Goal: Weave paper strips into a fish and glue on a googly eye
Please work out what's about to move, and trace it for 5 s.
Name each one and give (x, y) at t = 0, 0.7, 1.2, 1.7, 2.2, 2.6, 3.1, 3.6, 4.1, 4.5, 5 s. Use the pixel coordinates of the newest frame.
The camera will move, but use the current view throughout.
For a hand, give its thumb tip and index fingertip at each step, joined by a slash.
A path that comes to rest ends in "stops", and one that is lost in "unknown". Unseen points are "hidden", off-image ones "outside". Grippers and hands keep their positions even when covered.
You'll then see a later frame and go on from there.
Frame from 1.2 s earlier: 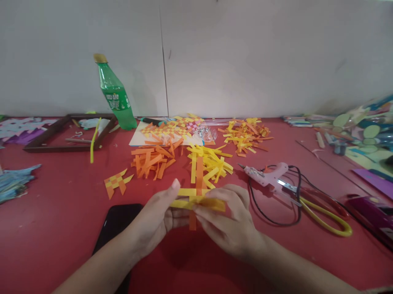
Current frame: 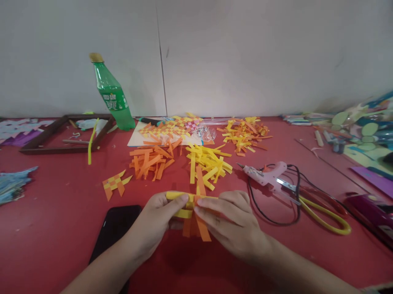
yellow and orange woven paper strips (fish in progress): (195, 205) (195, 206) (194, 205) (192, 203) (201, 212) (204, 216) (202, 204) (199, 204) (200, 209) stops
left hand: (194, 194)/(198, 202) (194, 194)/(201, 202) (193, 193)/(195, 202) (193, 193)/(193, 201) (200, 210)/(200, 209) (203, 212)/(195, 189) (197, 201)/(182, 179) (200, 206)/(183, 178) (202, 210)/(188, 185) (201, 212)/(193, 190) (202, 214)/(196, 197)
right hand: (208, 214)/(197, 211) (209, 215)/(195, 219) (206, 216)/(194, 216) (196, 246)/(192, 219) (217, 212)/(210, 203) (206, 208)/(211, 213) (210, 202)/(210, 207) (207, 205)/(207, 209) (205, 212)/(213, 216) (204, 213)/(207, 218) (202, 213)/(205, 218)

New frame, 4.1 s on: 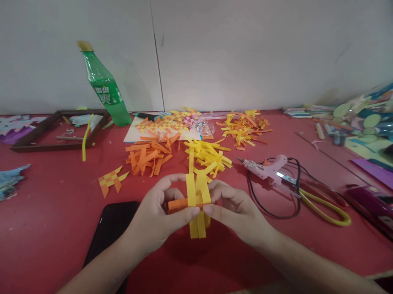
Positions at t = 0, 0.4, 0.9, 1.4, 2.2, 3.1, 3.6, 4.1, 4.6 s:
left hand: (200, 205)/(186, 180) (199, 207)/(191, 185) (200, 209)/(194, 192) (198, 206)/(194, 193) (200, 207)/(195, 188) (200, 211)/(194, 192) (198, 213)/(194, 192) (184, 214)/(193, 183) (194, 193)/(193, 186)
right hand: (204, 207)/(211, 210) (202, 208)/(205, 213) (200, 208)/(204, 212) (202, 205)/(207, 210) (204, 205)/(205, 192) (201, 207)/(199, 205) (204, 209)/(202, 210) (207, 203)/(205, 206) (208, 198)/(210, 192)

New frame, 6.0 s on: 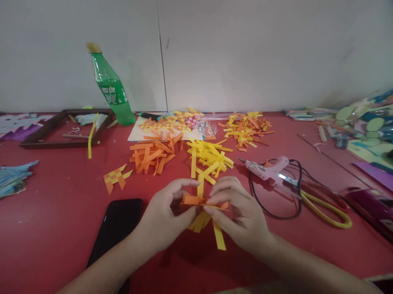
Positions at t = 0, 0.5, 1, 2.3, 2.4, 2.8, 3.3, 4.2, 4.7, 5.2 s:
yellow and orange woven paper strips (fish in progress): (204, 209) (204, 212) (203, 203) (204, 200) (203, 200) (201, 197) (204, 197) (204, 198) (206, 204) (200, 202)
left hand: (199, 205)/(198, 187) (199, 197)/(195, 186) (200, 202)/(193, 184) (199, 203)/(193, 198) (200, 204)/(193, 198) (200, 202)/(193, 190) (197, 201)/(192, 191) (190, 203)/(201, 206) (195, 200)/(200, 198) (190, 186)/(194, 186)
right hand: (208, 205)/(208, 207) (213, 220)/(203, 208) (213, 194)/(215, 185) (212, 198)/(210, 199) (210, 199)/(208, 200) (207, 199)/(203, 198) (213, 200)/(208, 194) (210, 215)/(204, 220) (212, 198)/(215, 184) (208, 197)/(216, 198)

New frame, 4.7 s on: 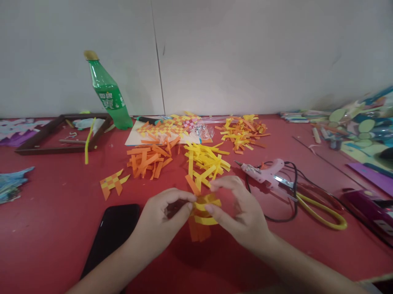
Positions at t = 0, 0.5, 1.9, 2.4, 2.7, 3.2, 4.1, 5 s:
yellow and orange woven paper strips (fish in progress): (202, 209) (196, 207) (198, 199) (197, 210) (198, 213) (205, 217) (207, 220) (198, 206)
left hand: (191, 205)/(196, 202) (186, 191)/(190, 190) (193, 207)/(192, 201) (192, 214)/(197, 211) (192, 216)/(200, 214) (193, 212)/(200, 201) (201, 213)/(198, 221) (193, 211)/(198, 214)
right hand: (208, 202)/(211, 189) (203, 201)/(212, 202) (206, 206)/(201, 205) (203, 209)/(198, 213) (204, 209)/(200, 217) (210, 201)/(210, 183) (205, 216)/(207, 193) (204, 209)/(197, 209)

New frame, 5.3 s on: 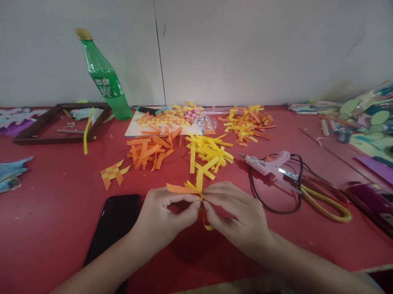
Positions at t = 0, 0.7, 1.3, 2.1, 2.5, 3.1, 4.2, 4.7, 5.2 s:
yellow and orange woven paper strips (fish in progress): (202, 198) (204, 201) (203, 201) (205, 203) (205, 202) (202, 199) (194, 180) (196, 181) (191, 182)
left hand: (195, 203)/(203, 209) (198, 205)/(206, 211) (199, 205)/(201, 213) (198, 203)/(204, 210) (198, 203)/(201, 206) (196, 192)/(194, 196) (194, 188)/(195, 187) (197, 191)/(193, 189) (195, 194)/(183, 189)
right hand: (206, 202)/(200, 204) (211, 202)/(205, 206) (211, 203)/(205, 205) (212, 199)/(209, 204) (215, 196)/(211, 203) (238, 179)/(243, 191) (202, 182)/(201, 185) (201, 184)/(206, 190) (201, 193)/(196, 194)

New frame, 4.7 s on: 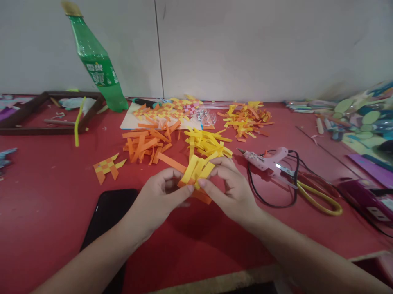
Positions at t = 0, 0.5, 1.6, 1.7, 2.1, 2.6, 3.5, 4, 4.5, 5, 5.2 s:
yellow and orange woven paper strips (fish in progress): (195, 176) (191, 176) (193, 185) (193, 183) (191, 179) (192, 181) (191, 182) (191, 181) (196, 179) stops
left hand: (197, 185)/(192, 183) (195, 188)/(182, 184) (189, 198)/(180, 190) (191, 195)/(180, 189) (189, 191)/(178, 186) (193, 196)/(189, 172) (189, 194)/(187, 167) (189, 195)/(188, 167) (192, 198)/(185, 164) (193, 192)/(179, 158) (192, 191)/(181, 158)
right hand: (201, 178)/(206, 184) (201, 188)/(196, 189) (203, 191)/(200, 197) (203, 189)/(200, 195) (202, 188)/(199, 192) (201, 185)/(200, 190) (200, 187)/(197, 191) (201, 189)/(198, 193) (202, 186)/(200, 189) stops

